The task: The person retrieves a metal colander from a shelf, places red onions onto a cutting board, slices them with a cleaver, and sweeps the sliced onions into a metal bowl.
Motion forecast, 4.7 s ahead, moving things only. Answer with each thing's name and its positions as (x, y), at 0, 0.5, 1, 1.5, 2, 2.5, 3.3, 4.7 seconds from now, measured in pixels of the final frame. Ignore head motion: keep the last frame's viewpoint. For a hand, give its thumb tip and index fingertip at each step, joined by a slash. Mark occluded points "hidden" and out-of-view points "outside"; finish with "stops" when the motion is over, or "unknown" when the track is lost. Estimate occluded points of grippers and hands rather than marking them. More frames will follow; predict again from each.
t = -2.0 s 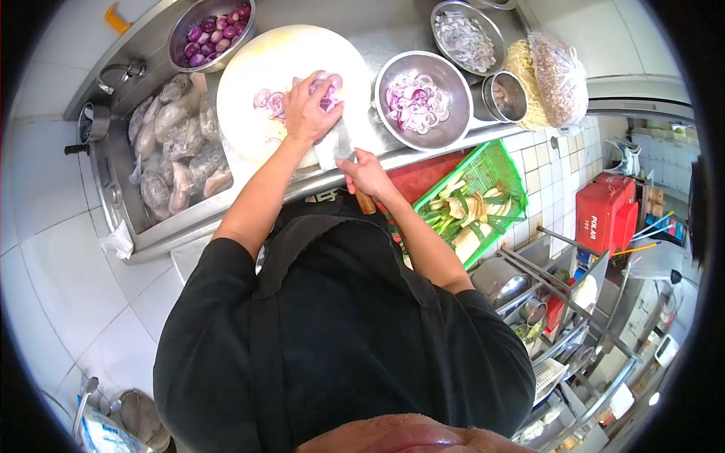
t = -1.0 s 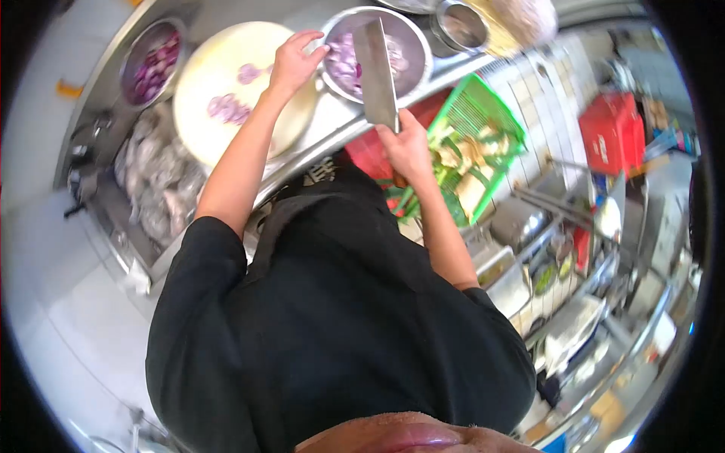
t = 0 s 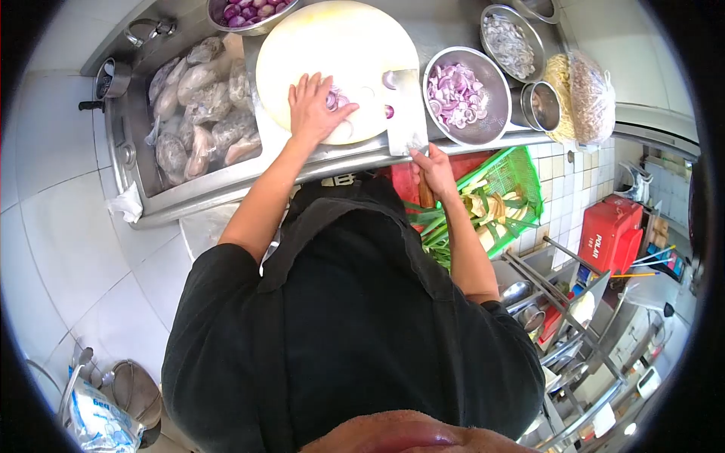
steel cleaver with wooden handle: (406, 114) (346, 128) (485, 121) (503, 115) (394, 94) (383, 91) (384, 87) (392, 119)
small handful of red onion slices: (335, 101) (318, 91) (452, 75) hidden hidden hidden hidden hidden
left hand: (354, 107)/(329, 79) (339, 91)/(327, 77) (466, 79)/(463, 73) (480, 63)/(473, 51) (262, 9)/outside (267, 15)/(244, 6) (268, 18)/(274, 15) (321, 74)/(323, 41)
right hand: (411, 151)/(411, 155) (349, 153)/(356, 158) (465, 155)/(468, 156) (478, 149)/(480, 145) (395, 139)/(399, 143) (385, 132)/(394, 133) (388, 130)/(398, 126) (390, 165)/(394, 161)

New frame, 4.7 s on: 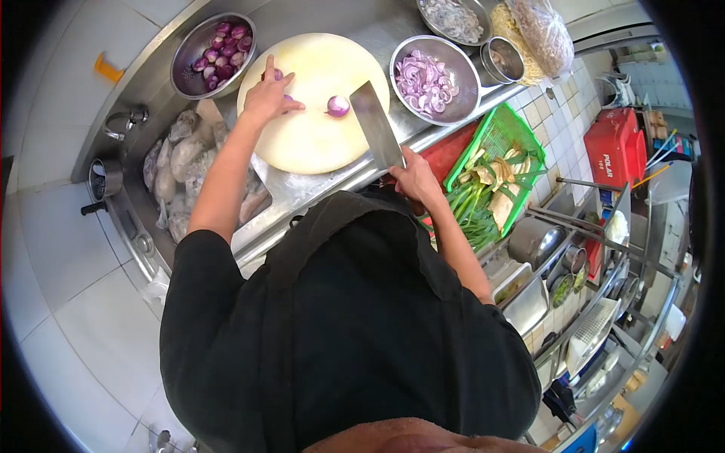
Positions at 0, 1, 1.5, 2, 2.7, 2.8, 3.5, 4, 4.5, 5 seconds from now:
steel cleaver with wooden handle: (377, 128) (362, 138) (351, 127) (354, 139) (348, 140) (348, 139) (356, 132) (349, 138) (343, 139) (342, 141)
peeled red onion: hidden (339, 129) (341, 129) (334, 138) (334, 140) stops
peeled red onion: (274, 76) (285, 102) stops
left hand: (299, 111)/(289, 80) (342, 133)/(337, 123) (345, 135)/(339, 122) (333, 148)/(330, 138) (333, 146)/(331, 136) (333, 147)/(331, 137) (332, 142)/(328, 128) (329, 146)/(329, 142) stops
right hand: (391, 169)/(394, 164) (394, 175)/(402, 171) (376, 160)/(385, 158) (382, 168)/(390, 167) (379, 170)/(387, 170) (379, 169)/(387, 168) (382, 160)/(392, 158) (379, 170)/(387, 168) (374, 172)/(384, 172) (373, 172)/(382, 171)

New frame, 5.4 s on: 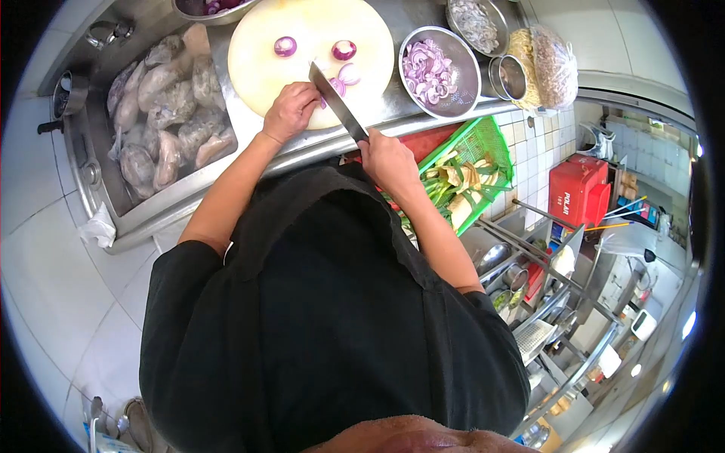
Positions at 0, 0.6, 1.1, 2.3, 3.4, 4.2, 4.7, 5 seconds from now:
steel cleaver with wooden handle: (338, 103) (320, 109) (349, 90) (331, 97) (339, 96) (333, 93) stops
peeled red onion: (322, 102) (328, 97) (333, 94) (317, 102) (326, 98) (317, 99) (316, 99) (346, 76)
left hand: (316, 102)/(318, 96) (361, 80)/(361, 70) (323, 98)/(325, 83) (313, 111)/(317, 102) (319, 104)/(322, 97) stops
right hand: (361, 143)/(370, 144) (346, 145)/(354, 145) (368, 125)/(375, 125) (358, 135)/(366, 135) (362, 134)/(371, 134) (356, 133)/(364, 132) (357, 134)/(366, 134) (357, 128)/(368, 128)

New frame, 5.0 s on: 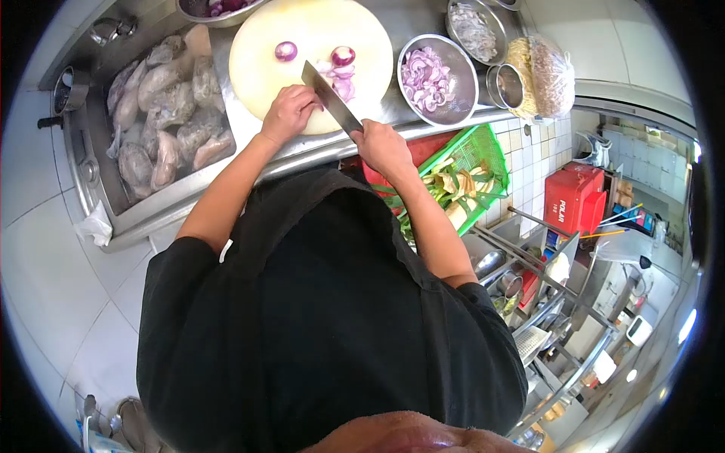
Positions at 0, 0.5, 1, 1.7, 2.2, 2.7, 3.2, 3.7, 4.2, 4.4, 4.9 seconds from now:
peeled red onion: (342, 55) (342, 54) (313, 95) (304, 95) (305, 94) (311, 105) (313, 105) (312, 106) (310, 106) (310, 99) (316, 103)
left hand: (315, 104)/(316, 101) (336, 62)/(348, 48) (313, 107)/(304, 78) (302, 106)/(299, 91) (302, 106)/(301, 89) (310, 111)/(311, 101) (308, 112)/(311, 105) (310, 110)/(311, 103) (315, 110)/(312, 100) (318, 106)/(312, 89) (315, 105)/(319, 99)

